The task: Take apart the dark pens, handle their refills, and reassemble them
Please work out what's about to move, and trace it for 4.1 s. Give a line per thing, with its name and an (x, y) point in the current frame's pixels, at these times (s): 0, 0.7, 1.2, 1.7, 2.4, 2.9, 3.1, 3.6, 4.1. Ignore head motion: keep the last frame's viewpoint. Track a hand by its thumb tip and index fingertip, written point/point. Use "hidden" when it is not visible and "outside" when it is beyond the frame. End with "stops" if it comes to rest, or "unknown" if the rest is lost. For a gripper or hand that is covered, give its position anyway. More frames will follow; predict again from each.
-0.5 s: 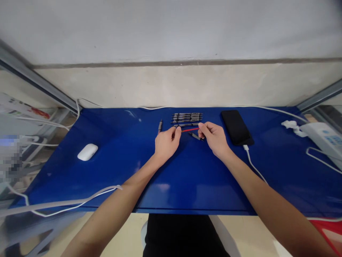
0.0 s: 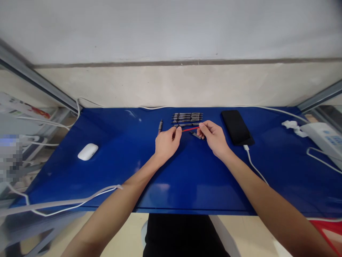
right hand: (200, 123)/(200, 131) (202, 121)/(201, 136) (201, 122)/(201, 137) (201, 123)/(202, 141) (197, 126)/(198, 129) (200, 123)/(199, 133) (202, 123)/(202, 139) (199, 125)/(198, 126) (199, 124)/(199, 134)

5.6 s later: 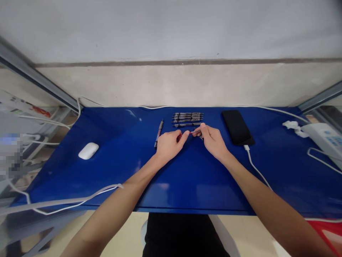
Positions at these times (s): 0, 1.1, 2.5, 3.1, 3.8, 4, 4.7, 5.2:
red pen refill: (190, 133) (174, 133) (183, 134) stops
dark pen barrel: (200, 136) (200, 134) (200, 131) (202, 130) (202, 126) (204, 125) (200, 128) (201, 128)
left hand: (188, 132)/(179, 143) (183, 127)/(171, 140) (189, 133)/(175, 143) (189, 132)/(176, 143) stops
right hand: (201, 124)/(193, 135) (194, 131)/(194, 136) (192, 132)/(194, 132) (199, 123)/(201, 125) (201, 123)/(199, 125) (204, 121)/(201, 123) (202, 123)/(197, 128) (202, 122)/(198, 128)

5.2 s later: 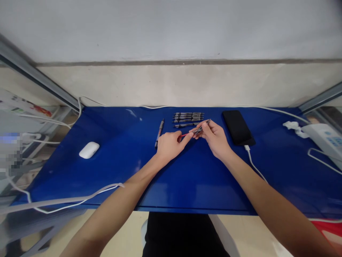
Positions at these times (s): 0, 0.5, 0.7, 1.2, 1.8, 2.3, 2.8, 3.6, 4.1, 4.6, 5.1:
dark pen barrel: (201, 128) (204, 126) (203, 127) (204, 127) (206, 127) (202, 129) (201, 131) (206, 124) (208, 123) (205, 124) (201, 127)
right hand: (202, 122)/(199, 127) (207, 120)/(202, 125) (205, 122)/(200, 126) (207, 121)/(201, 124) (213, 119)/(201, 123) (206, 122)/(197, 126) (204, 122)/(197, 128) (205, 120)/(201, 124) (204, 122)/(201, 123) (201, 123)/(199, 124) (196, 127)/(196, 126)

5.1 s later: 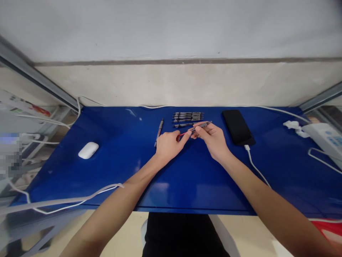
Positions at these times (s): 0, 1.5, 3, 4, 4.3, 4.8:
dark pen barrel: (201, 126) (197, 137) (192, 134) stops
left hand: (190, 132)/(178, 144) (192, 141)/(191, 133) (190, 136)/(186, 138) stops
right hand: (196, 127)/(195, 125) (187, 138)/(190, 142) (193, 130)/(197, 140) (192, 132)/(198, 141) (193, 130)/(199, 140) (193, 129)/(201, 140)

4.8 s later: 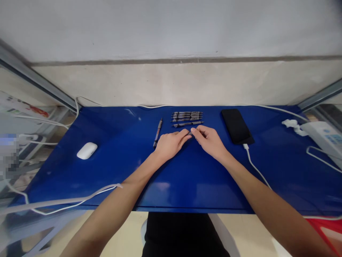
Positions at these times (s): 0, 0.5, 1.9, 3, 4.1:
right hand: (191, 129)/(200, 140) (194, 126)/(202, 142) (192, 130)/(202, 143) (191, 129)/(201, 143) (188, 133)/(188, 140)

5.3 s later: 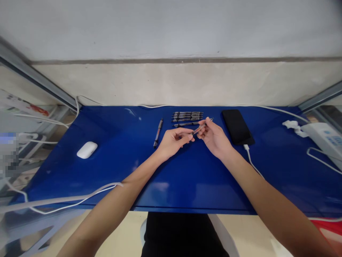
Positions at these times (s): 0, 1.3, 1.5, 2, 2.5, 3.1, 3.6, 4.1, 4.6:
dark pen barrel: (199, 128) (205, 137) (205, 138) (204, 140) stops
left hand: (193, 136)/(194, 133) (199, 144)/(196, 152) (198, 143)/(195, 152) (198, 145)/(194, 153) stops
right hand: (206, 117)/(199, 124) (220, 114)/(218, 134) (214, 117)/(219, 135) (215, 116)/(218, 135) (216, 115)/(217, 136) (211, 120)/(217, 136) (210, 121)/(217, 137) (210, 121)/(217, 136) (212, 119)/(217, 137)

